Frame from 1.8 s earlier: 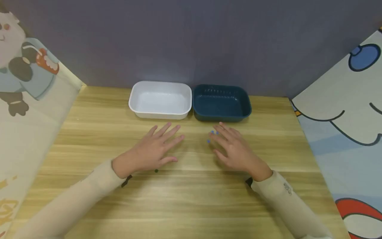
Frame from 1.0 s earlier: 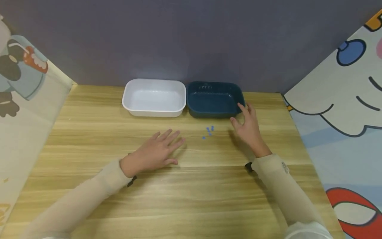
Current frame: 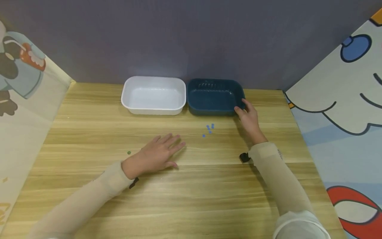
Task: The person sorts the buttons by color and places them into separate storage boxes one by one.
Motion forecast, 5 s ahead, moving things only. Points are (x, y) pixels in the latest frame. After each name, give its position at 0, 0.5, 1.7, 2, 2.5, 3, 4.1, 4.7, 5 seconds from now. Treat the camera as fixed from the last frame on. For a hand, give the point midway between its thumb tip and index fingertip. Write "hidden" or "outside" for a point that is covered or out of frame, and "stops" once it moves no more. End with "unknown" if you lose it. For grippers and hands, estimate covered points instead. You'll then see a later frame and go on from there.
small green button: hidden hidden (142, 149) (142, 149) (143, 149) hidden (193, 109) hidden hidden
left hand: (183, 156) (179, 156) (141, 149) (141, 149) (145, 150) (144, 149) (195, 109) (202, 102) (199, 103)

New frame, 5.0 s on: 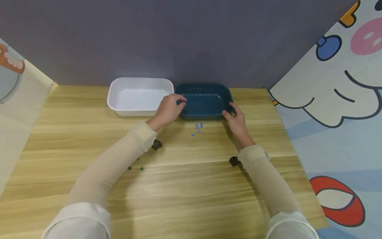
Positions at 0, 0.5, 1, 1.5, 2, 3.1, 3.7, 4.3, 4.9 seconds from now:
left hand: (188, 102) (183, 103) (177, 109) (174, 112) (167, 118) (139, 151) (137, 160) stops

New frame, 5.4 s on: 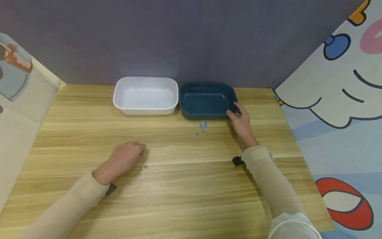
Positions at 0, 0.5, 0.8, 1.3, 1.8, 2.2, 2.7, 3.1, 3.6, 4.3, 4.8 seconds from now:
small green button: hidden hidden hidden hidden (159, 146) (161, 144) (163, 140) (166, 136) (171, 130) (178, 121) (183, 114)
left hand: (139, 156) (143, 154) (146, 153) (153, 150) (157, 147) (160, 145) (163, 142) (167, 138) (172, 130) (179, 121) (184, 115)

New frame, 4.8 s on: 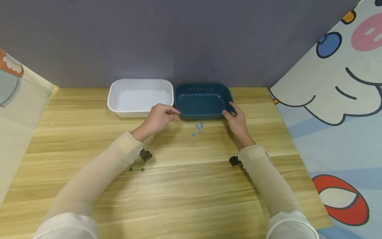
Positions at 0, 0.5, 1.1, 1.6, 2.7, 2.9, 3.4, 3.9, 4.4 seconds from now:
small green button: (178, 116) (183, 108) (183, 105) (189, 107) stops
left hand: (180, 116) (185, 107) (185, 105) (182, 107) (175, 115) (172, 118) (166, 126) (158, 135) (154, 142)

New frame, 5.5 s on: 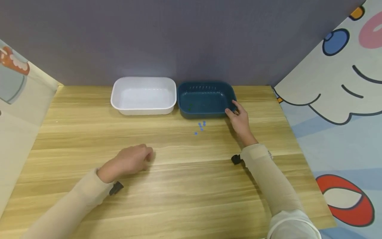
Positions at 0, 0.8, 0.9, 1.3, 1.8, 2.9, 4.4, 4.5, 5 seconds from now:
small green button: hidden (146, 166) (146, 166) (147, 165) hidden (160, 151) (168, 136) (169, 136) (173, 129)
left hand: (149, 165) (145, 169) (145, 169) (145, 168) (152, 164) (159, 153) (168, 135) (169, 135) (172, 129)

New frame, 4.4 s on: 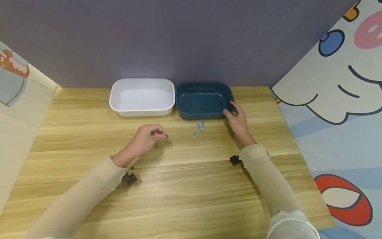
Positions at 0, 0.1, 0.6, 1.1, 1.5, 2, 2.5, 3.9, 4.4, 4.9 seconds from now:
small green button: (167, 137) (167, 136) (171, 130) (177, 119) (183, 111) (186, 103) hidden (190, 103) stops
left hand: (167, 136) (167, 136) (171, 130) (177, 117) (183, 110) (186, 102) (185, 100) (172, 114) (169, 119) (164, 124)

